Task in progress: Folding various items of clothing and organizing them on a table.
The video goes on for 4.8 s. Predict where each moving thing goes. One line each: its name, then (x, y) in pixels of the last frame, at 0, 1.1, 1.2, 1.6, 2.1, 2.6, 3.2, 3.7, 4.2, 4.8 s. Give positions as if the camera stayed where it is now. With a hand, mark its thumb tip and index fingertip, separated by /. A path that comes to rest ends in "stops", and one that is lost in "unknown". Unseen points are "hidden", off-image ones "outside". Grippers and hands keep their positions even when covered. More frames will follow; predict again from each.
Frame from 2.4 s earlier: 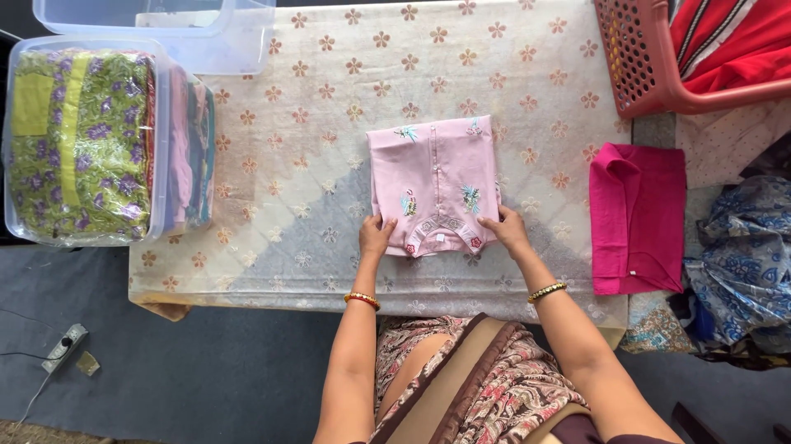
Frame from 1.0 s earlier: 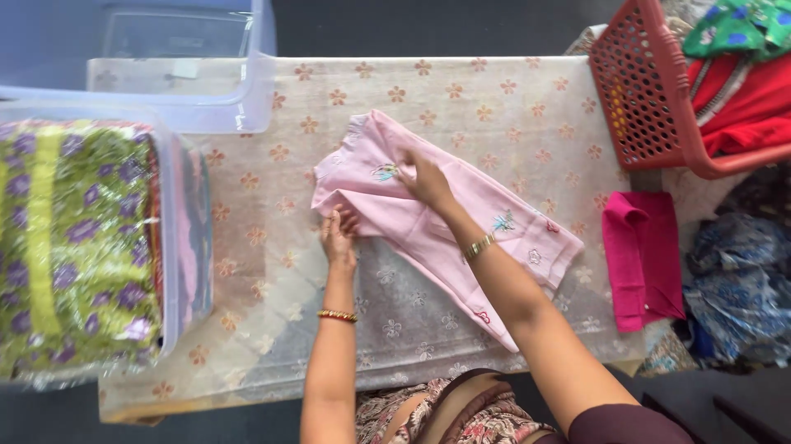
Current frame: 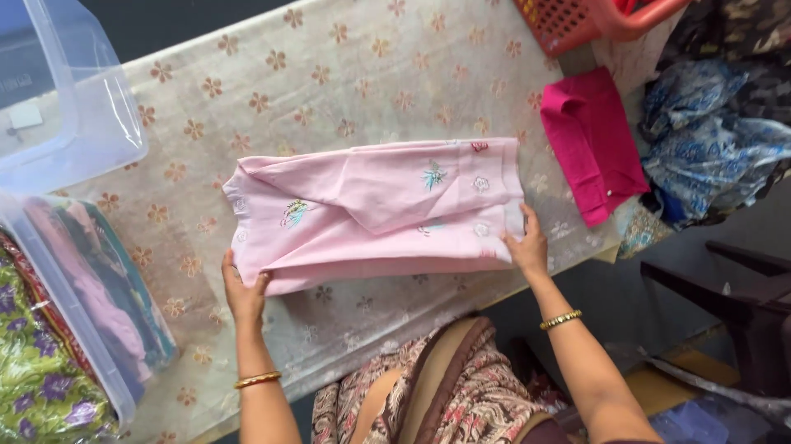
left hand: (268, 273)/(229, 249) (317, 184)/(275, 179) (325, 190)/(275, 181) (344, 195)/(296, 167) (343, 202)/(334, 175) (347, 221)/(328, 189) (363, 254)/(348, 242) (376, 265)/(360, 253) (367, 300)/(373, 292) (363, 308)/(376, 304)
right hand: (500, 234)/(523, 204) (479, 213)/(475, 193) (482, 211)/(478, 190) (501, 198)/(494, 184) (511, 194)/(500, 187) (511, 213)/(499, 205) (484, 239)/(502, 216) (477, 239)/(504, 218) (476, 276)/(478, 268) (415, 278)/(400, 276)

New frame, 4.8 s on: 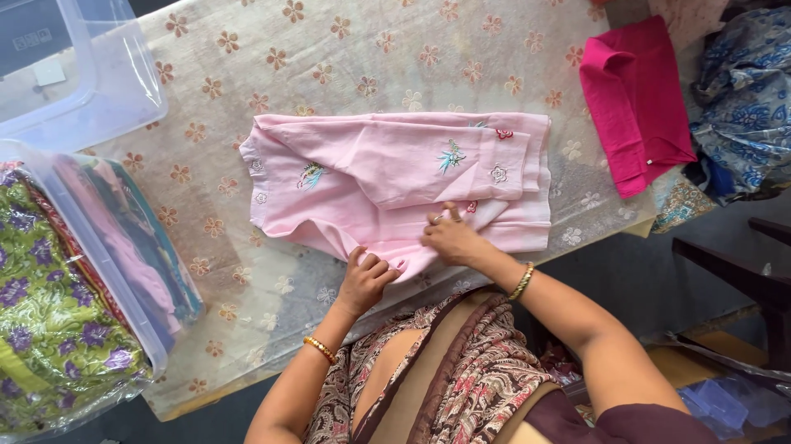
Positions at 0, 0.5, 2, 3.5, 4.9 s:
light pink embroidered top: (398, 190) (396, 183) (415, 171) (395, 174) (388, 183)
left hand: (385, 274)/(398, 271) (352, 242)/(355, 235) (292, 237)/(282, 235) (344, 212)/(345, 203) (355, 171)/(340, 148)
right hand: (439, 248)/(423, 245) (483, 247)/(468, 233) (537, 232)/(548, 215) (494, 209)/(488, 197) (515, 181)/(518, 169)

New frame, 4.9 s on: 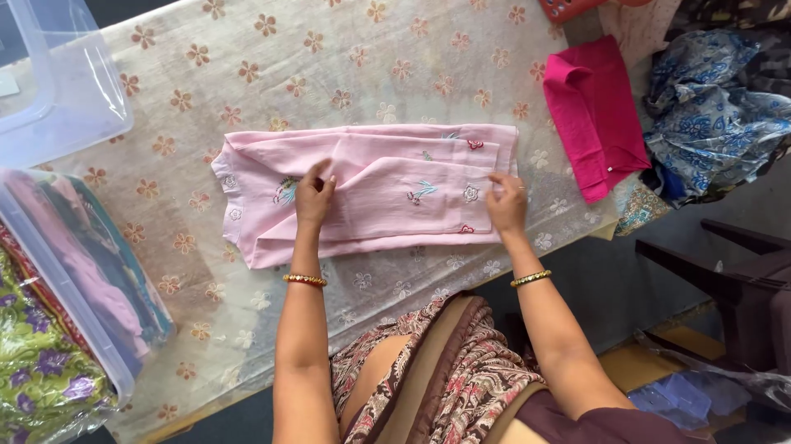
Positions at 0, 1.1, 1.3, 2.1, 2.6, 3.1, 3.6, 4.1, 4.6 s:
light pink embroidered top: (367, 191) (390, 182) (388, 183) (385, 191) (379, 184) (377, 179) (373, 176) (378, 182) (379, 179)
left hand: (333, 180)/(318, 157) (335, 172)/(333, 186) (350, 177)/(340, 192) (370, 148)/(370, 165) (359, 141)/(369, 152) (352, 153)/(363, 162) (334, 145)/(354, 145) (354, 176)/(356, 186) (317, 158)/(310, 158)
right hand: (491, 189)/(494, 177) (478, 188)/(494, 161) (426, 204)/(426, 172) (381, 209)/(379, 186) (377, 183)/(381, 165) (468, 162)/(472, 138) (495, 122)/(494, 116) (492, 160)/(493, 156) (483, 181)/(491, 173)

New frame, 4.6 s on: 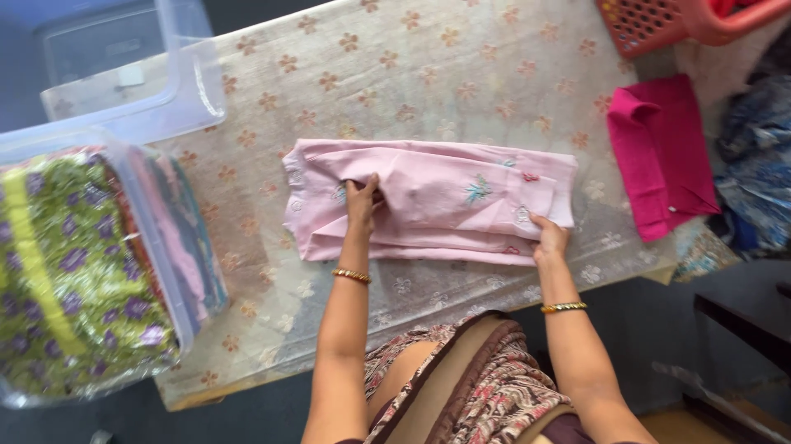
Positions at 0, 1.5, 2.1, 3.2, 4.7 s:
light pink embroidered top: (430, 201) (434, 208) (425, 215) stops
left hand: (376, 175)/(369, 175) (388, 230)/(381, 208) (319, 248)/(316, 242) (370, 219)/(368, 207) (394, 201)/(378, 173)
right hand: (532, 213)/(540, 206) (454, 218)/(460, 187) (389, 250)/(377, 220) (404, 233)/(387, 219) (397, 268)/(392, 232)

